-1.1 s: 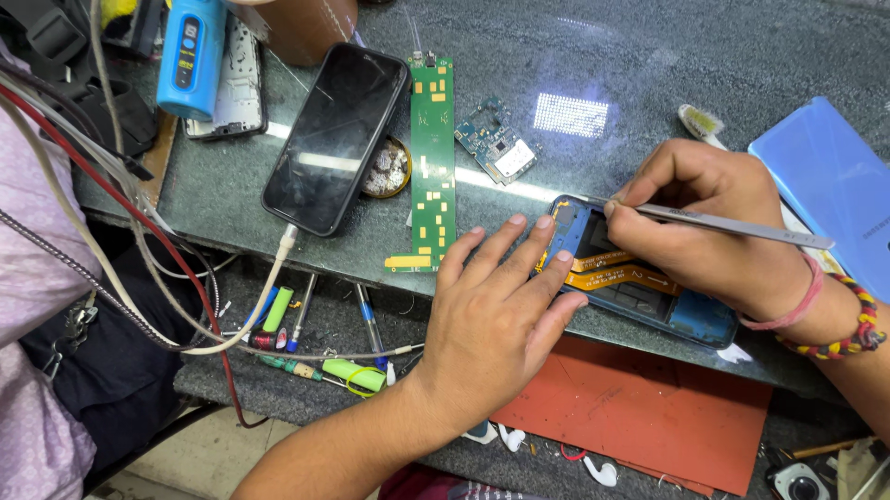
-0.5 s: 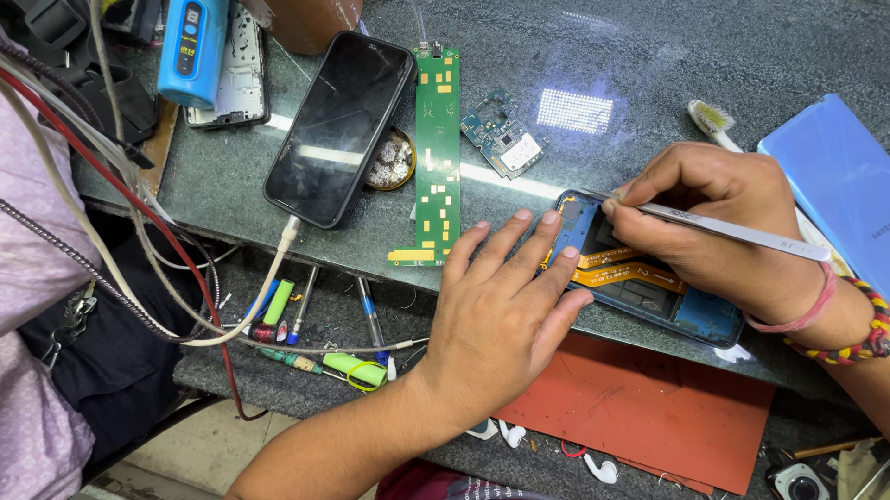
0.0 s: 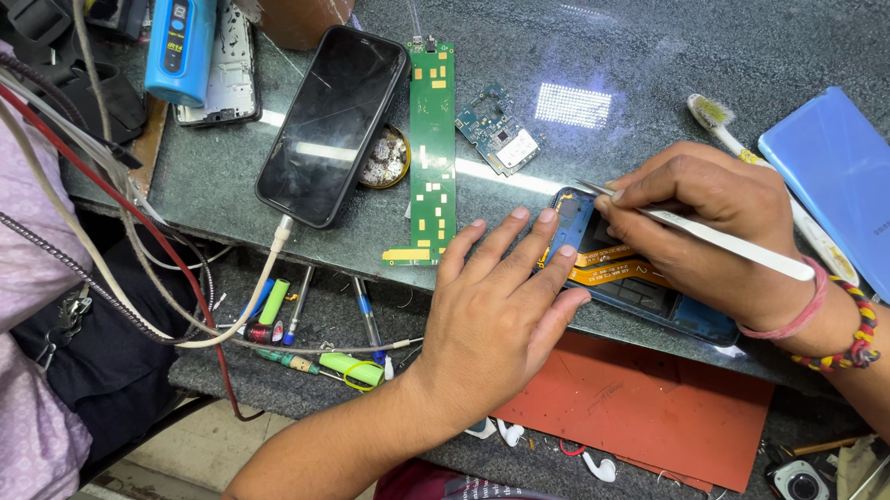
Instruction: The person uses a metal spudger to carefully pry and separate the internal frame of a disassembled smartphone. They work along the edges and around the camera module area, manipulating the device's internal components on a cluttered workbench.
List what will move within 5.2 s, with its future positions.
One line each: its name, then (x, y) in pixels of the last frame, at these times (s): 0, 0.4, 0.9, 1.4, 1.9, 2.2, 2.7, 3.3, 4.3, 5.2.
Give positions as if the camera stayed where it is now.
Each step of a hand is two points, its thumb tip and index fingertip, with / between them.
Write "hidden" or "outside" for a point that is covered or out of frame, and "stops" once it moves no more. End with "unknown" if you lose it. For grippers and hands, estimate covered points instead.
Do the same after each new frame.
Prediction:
metal tweezers: (709, 236) (722, 231) (713, 226) (702, 242) (709, 207) (724, 213) (710, 219) (746, 229) (740, 228) (792, 195)
right hand: (609, 209)/(627, 205) (610, 210)/(635, 211) (608, 207)/(627, 206) (607, 218)/(620, 207) (607, 206)/(618, 202) (613, 208)/(629, 206) (609, 210)/(623, 207) (633, 218)/(651, 215) (650, 226)/(642, 211) (676, 225)/(669, 213)

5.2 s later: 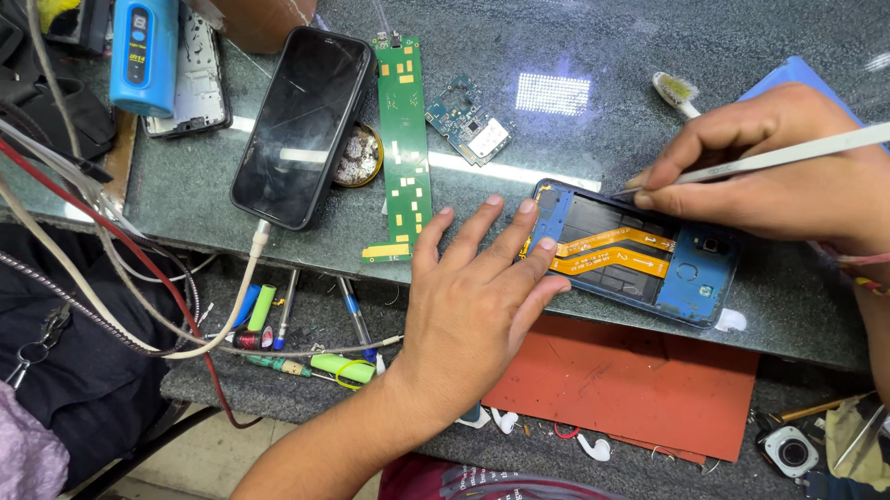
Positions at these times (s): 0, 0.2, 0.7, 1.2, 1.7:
metal tweezers: (762, 160) (727, 165) (739, 152) (713, 197) (649, 240)
left hand: (563, 290)/(548, 245) (563, 290)/(548, 245) (554, 296)/(524, 234) (522, 277)/(516, 228) (528, 274)/(495, 187)
right hand: (652, 197)/(645, 185) (627, 194)/(618, 179) (644, 173)/(648, 152) (620, 231)/(622, 212) (574, 255)/(575, 238)

